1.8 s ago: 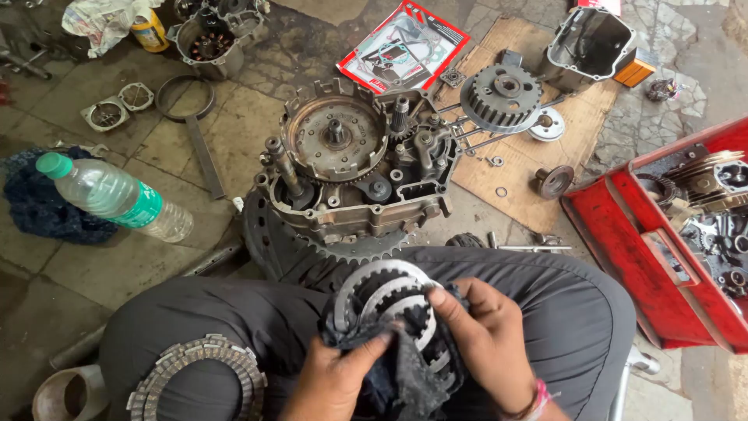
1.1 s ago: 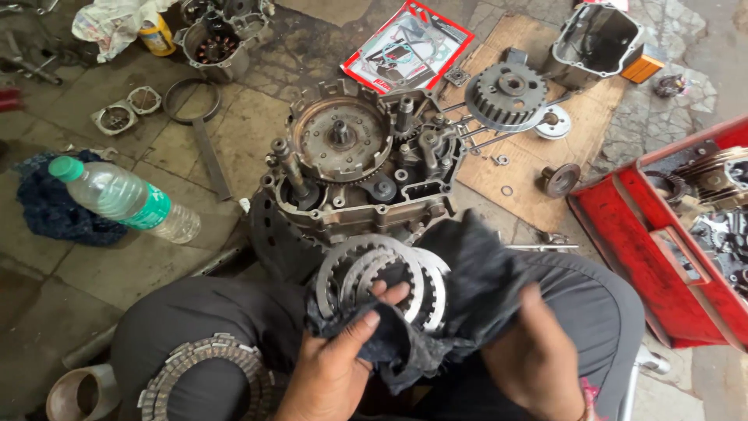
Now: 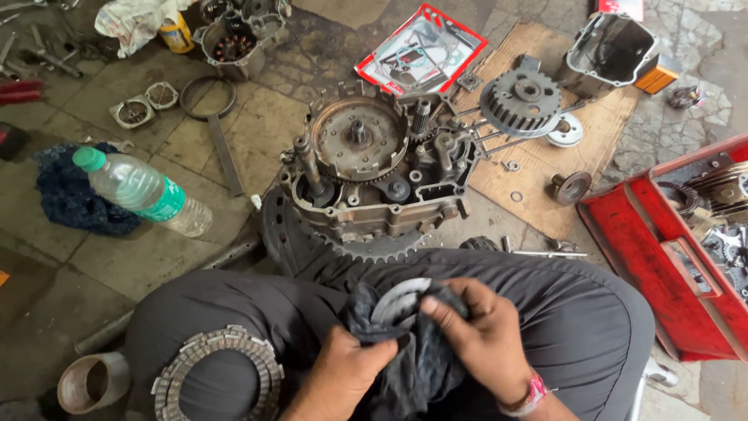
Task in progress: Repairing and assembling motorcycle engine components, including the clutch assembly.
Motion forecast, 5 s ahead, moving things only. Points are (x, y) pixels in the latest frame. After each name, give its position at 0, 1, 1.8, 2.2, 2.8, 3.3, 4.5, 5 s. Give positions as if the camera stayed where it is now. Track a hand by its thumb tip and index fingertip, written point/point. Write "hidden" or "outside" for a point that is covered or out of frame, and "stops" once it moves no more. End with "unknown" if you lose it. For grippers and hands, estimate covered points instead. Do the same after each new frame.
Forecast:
dark cloth rag: (409, 351) (419, 339) (412, 357) (406, 351) (386, 363) (420, 344) (450, 360) (467, 338)
bunch of steel clutch plates: (403, 304) (407, 292) (418, 310) (411, 296) (389, 296) (394, 284) (424, 322) (398, 352)
left hand: (395, 340)/(404, 322) (388, 328)/(393, 316) (391, 332)/(394, 320) (388, 323)/(390, 316) (374, 308)/(375, 291) (373, 307)/(366, 287) (390, 342)/(408, 301) (384, 338)/(407, 313)
right hand: (428, 307)/(432, 296) (514, 276)/(483, 265) (447, 308)/(437, 280) (448, 306)/(450, 286) (432, 357)/(434, 363) (447, 342)/(449, 287) (470, 311)/(461, 301) (460, 344)/(446, 312)

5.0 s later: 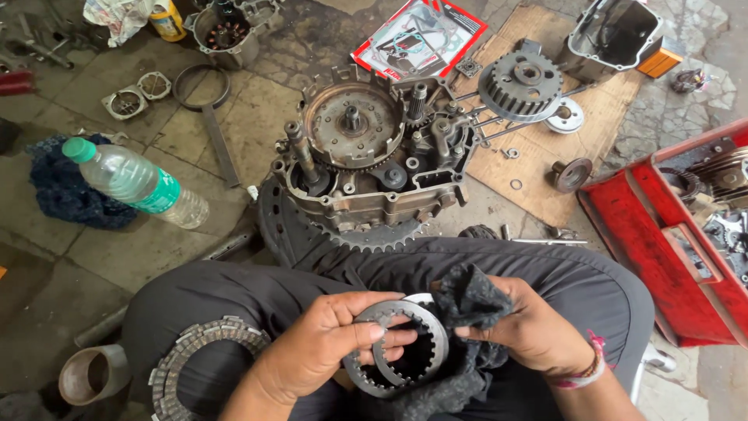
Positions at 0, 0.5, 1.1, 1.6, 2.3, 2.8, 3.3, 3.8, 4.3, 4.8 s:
dark cloth rag: (465, 327) (453, 330) (454, 324) (459, 317) (450, 327) (450, 336) (452, 327) (465, 313) (492, 289) (433, 301)
bunch of steel clutch plates: (395, 343) (398, 340) (400, 326) (404, 339) (410, 366) (393, 340) (395, 324) (400, 314) (406, 316) (401, 306)
left hand: (381, 329)/(405, 303) (385, 304)/(400, 307) (364, 282)/(377, 293) (389, 317)/(398, 307) (399, 344)/(399, 348) (389, 329)/(395, 331) (378, 302)/(391, 303) (394, 316)/(400, 310) (393, 309)/(405, 310) (396, 308)/(408, 312)
right hand: (459, 334)/(444, 302) (433, 308)/(436, 291) (433, 313)/(428, 293) (437, 318)/(430, 294) (418, 331)/(425, 311) (438, 316)/(431, 307) (448, 320)/(441, 297) (441, 308)/(440, 276) (497, 262)/(487, 275) (427, 329)/(442, 275)

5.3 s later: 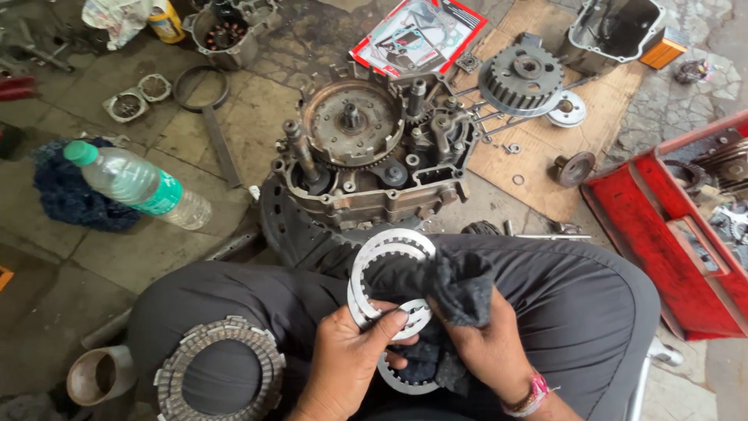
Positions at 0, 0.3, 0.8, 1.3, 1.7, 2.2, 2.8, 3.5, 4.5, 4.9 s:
dark cloth rag: (450, 298) (477, 277) (356, 280) stops
bunch of steel clutch plates: (394, 298) (335, 302) (377, 327) (431, 318) (412, 306) (413, 306) (411, 319) (393, 306) (395, 300) (396, 310)
splined clutch hub: (522, 76) (522, 76) (522, 76) (522, 76) (522, 76) (551, 191) (480, 339) (384, 370) (387, 334) (383, 366)
tabbed friction plate: hidden hidden hidden hidden hidden hidden hidden hidden (268, 404) (388, 352)
left hand: (401, 315)/(406, 313) (321, 309)/(320, 302) (364, 329)/(360, 323) (431, 317)/(418, 309) (405, 295)/(404, 289) (405, 295)/(408, 285) (388, 308)/(406, 296) (344, 315)/(397, 311) (338, 334)/(352, 355) (322, 321)/(388, 318)
right hand: (436, 308)/(441, 287) (472, 267)/(475, 258) (443, 284)/(438, 259) (462, 306)/(463, 266) (525, 121)/(581, 74) (540, 231)/(619, 143) (475, 381)/(547, 289) (383, 406)/(415, 321) (316, 396)/(321, 382) (431, 355)/(430, 335)

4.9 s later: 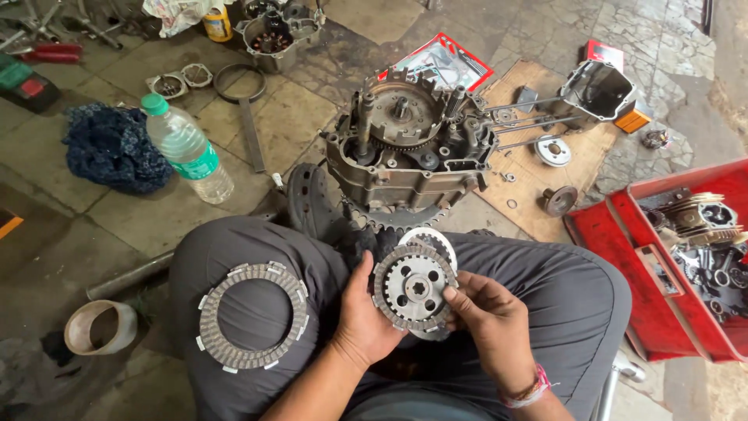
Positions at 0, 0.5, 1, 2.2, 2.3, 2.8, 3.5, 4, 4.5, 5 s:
bunch of steel clutch plates: (429, 248) (430, 243) (448, 261) (421, 247) (422, 247) (424, 244) (421, 249) (428, 270) (431, 279) (419, 238)
steel clutch plate: hidden hidden (456, 246) (417, 290) (416, 290) (413, 284) (415, 284) (410, 286) (410, 293) hidden
tabbed friction plate: hidden hidden hidden hidden hidden hidden hidden (262, 316) (273, 322) (421, 287)
left hand: (365, 251)/(420, 255) (373, 258)/(419, 256) (390, 268)/(429, 264) (375, 255)/(419, 257) (376, 254)/(420, 258) (380, 258)/(413, 255) (381, 259)/(413, 256) (370, 288)/(387, 284) (357, 283)/(382, 276) (370, 250)/(416, 250)
right hand: (450, 292)/(448, 281) (473, 282)/(471, 271) (494, 253)/(486, 255) (455, 287)/(447, 286) (454, 288)/(447, 286) (467, 293)/(462, 285) (447, 307)/(452, 290) (308, 313)/(320, 283) (314, 314)/(325, 294) (466, 293)/(458, 290)

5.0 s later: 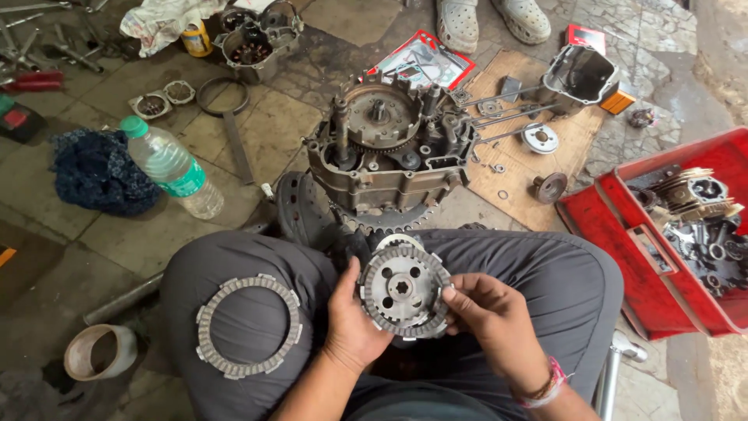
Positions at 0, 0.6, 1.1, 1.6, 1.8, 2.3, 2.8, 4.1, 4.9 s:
bunch of steel clutch plates: (401, 243) (418, 259) (410, 241) (395, 244) (393, 246) (395, 247) (395, 249) (402, 248) (405, 254)
steel clutch plate: hidden (432, 302) (443, 303) (442, 277) (396, 296) (394, 303) (400, 296) (402, 295) (414, 286)
left hand: (353, 258)/(399, 255) (367, 271)/(400, 260) (360, 268)/(393, 259) (363, 265)/(398, 257) (360, 264)/(396, 258) (361, 265)/(397, 260) (360, 263)/(402, 258) (372, 274)/(405, 266) (354, 286)/(389, 279)
right hand: (450, 294)/(443, 292) (466, 283)/(468, 275) (481, 294)/(472, 296) (476, 320)/(476, 307) (428, 340)/(420, 325) (406, 349)/(416, 274) (406, 348)/(420, 253) (422, 317)/(443, 241) (327, 325)/(327, 290)

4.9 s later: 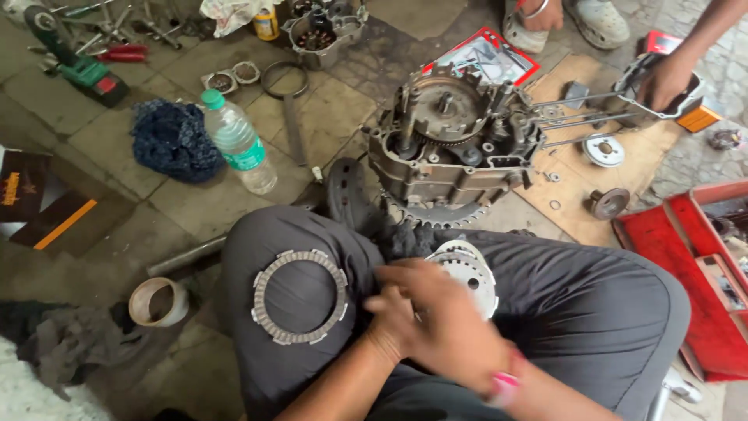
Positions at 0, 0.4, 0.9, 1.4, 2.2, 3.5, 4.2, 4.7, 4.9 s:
bunch of steel clutch plates: (458, 248) (459, 249) (447, 247) (449, 250) (448, 243) (495, 279) (443, 305) stops
steel clutch plate: (464, 282) (458, 293) (448, 291) hidden hidden hidden hidden hidden hidden
splined clutch hub: (465, 283) (458, 295) (449, 291) (454, 295) (449, 287) (457, 300) (446, 288) (450, 296) (450, 296)
stack of tabbed friction plates: (299, 296) (303, 303) (424, 272) (460, 289) (492, 280) (523, 314) (492, 294) (498, 274) (497, 272)
tabbed friction plate: hidden hidden hidden hidden (448, 287) (460, 300) (446, 287) (449, 294) (449, 293)
left hand: (403, 274)/(437, 271) (414, 274)/(423, 268) (415, 264)/(447, 265) (417, 261)/(454, 262) (408, 250)/(449, 249) (424, 281)/(459, 273) (415, 265)/(447, 264) (414, 259)/(456, 263) (415, 258)/(456, 263)
right hand: (380, 307)/(383, 273) (334, 287)/(343, 274) (477, 272)/(473, 262) (501, 288)/(497, 279) (535, 286)/(523, 285) (527, 280)/(518, 272) (458, 355)/(465, 307) (456, 357)/(489, 271) (456, 355)/(489, 267)

